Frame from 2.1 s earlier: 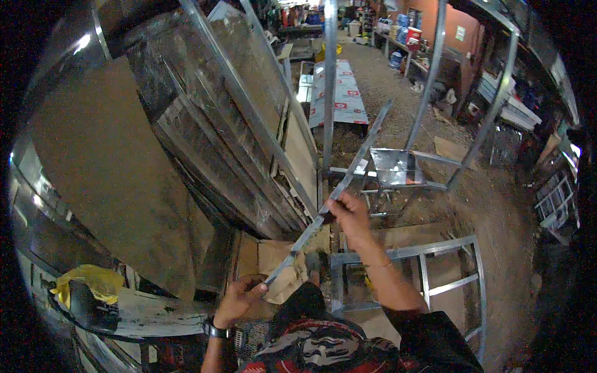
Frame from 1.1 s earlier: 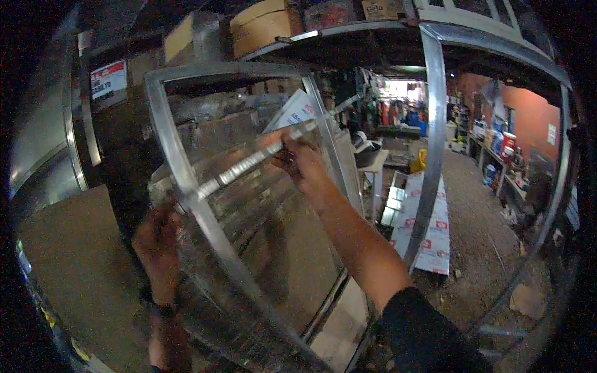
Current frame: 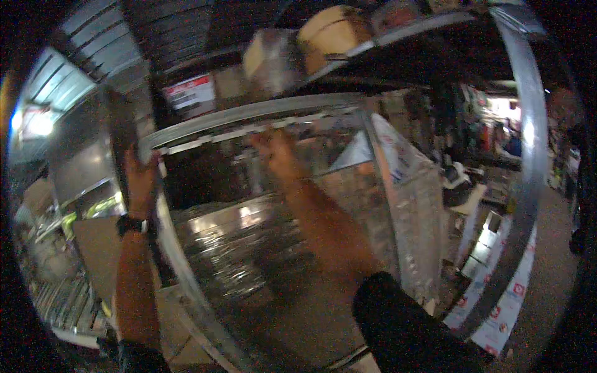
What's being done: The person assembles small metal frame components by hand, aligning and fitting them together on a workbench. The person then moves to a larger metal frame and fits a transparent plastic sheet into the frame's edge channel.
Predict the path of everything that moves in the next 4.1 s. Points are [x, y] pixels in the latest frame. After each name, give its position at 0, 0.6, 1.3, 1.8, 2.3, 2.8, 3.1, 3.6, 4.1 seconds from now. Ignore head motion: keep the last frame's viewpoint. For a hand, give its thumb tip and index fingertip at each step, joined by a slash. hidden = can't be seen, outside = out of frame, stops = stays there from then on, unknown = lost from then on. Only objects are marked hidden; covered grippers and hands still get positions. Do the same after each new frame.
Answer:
long thin metal strip with small brackets: [257, 129] [258, 126] [262, 126] [265, 133] [262, 134] [266, 130] [269, 130] [265, 124] [265, 123]
left hand: [156, 155]/[134, 139] [167, 154]/[149, 133] [152, 162]/[157, 144] [154, 162]/[153, 146] [160, 157]/[147, 136] [189, 159]/[178, 118] [194, 152]/[181, 113] [171, 166]/[140, 136] [177, 160]/[159, 138]
right hand: [263, 129]/[261, 131] [276, 120]/[269, 125] [269, 124]/[264, 129] [273, 128]/[274, 132] [283, 119]/[277, 125] [276, 118]/[271, 124] [280, 117]/[274, 123] [294, 114]/[287, 118] [296, 117]/[290, 121]

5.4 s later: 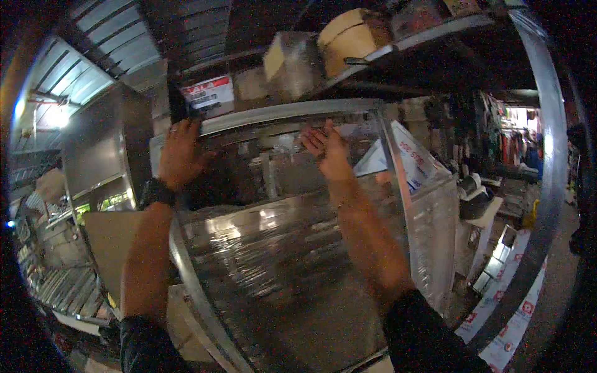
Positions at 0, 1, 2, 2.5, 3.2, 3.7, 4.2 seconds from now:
left hand: [212, 151]/[197, 117] [211, 153]/[197, 119] [193, 157]/[148, 134] [197, 160]/[157, 130] [202, 154]/[183, 116] [210, 153]/[201, 115] [203, 149]/[198, 114]
right hand: [328, 119]/[319, 126] [326, 118]/[318, 123] [306, 122]/[300, 127] [305, 120]/[300, 125] [301, 120]/[295, 125] [293, 119]/[288, 123] [289, 122]/[284, 127]

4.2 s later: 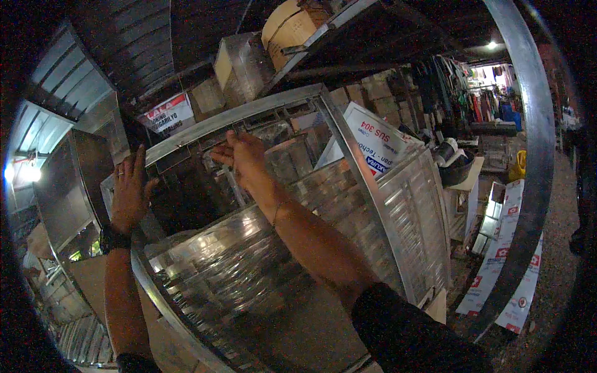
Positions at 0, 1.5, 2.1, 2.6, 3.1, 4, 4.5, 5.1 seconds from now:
left hand: [153, 179]/[140, 146] [161, 179]/[143, 147] [163, 177]/[145, 146] [164, 177]/[145, 145] [166, 176]/[147, 145] [156, 180]/[141, 148] [158, 180]/[142, 150] [163, 176]/[144, 145]
right hand: [230, 131]/[226, 137] [235, 125]/[230, 132] [240, 125]/[233, 134] [240, 123]/[232, 132] [242, 121]/[236, 131] [296, 106]/[291, 110] [300, 110]/[293, 112] [305, 104]/[298, 108]

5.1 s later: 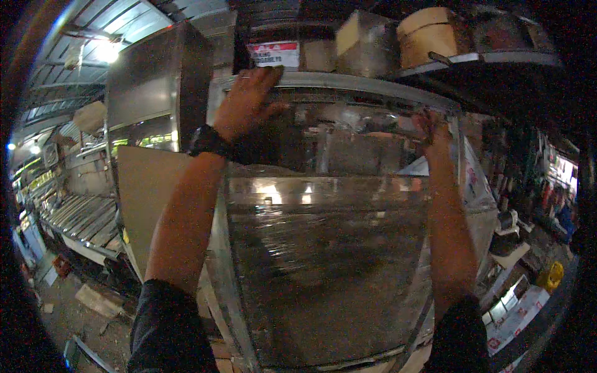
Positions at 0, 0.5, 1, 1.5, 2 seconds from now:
long thin metal strip with small brackets: [359, 104] [342, 106] [351, 104] stops
left hand: [285, 105]/[279, 67] [287, 102]/[283, 76] [290, 108]/[273, 99] [272, 101]/[267, 99] [268, 98]/[264, 102]
right hand: [433, 112]/[425, 112] [441, 119]/[432, 112] [444, 116]/[437, 112] [443, 117]/[436, 113] [443, 115]/[434, 116]

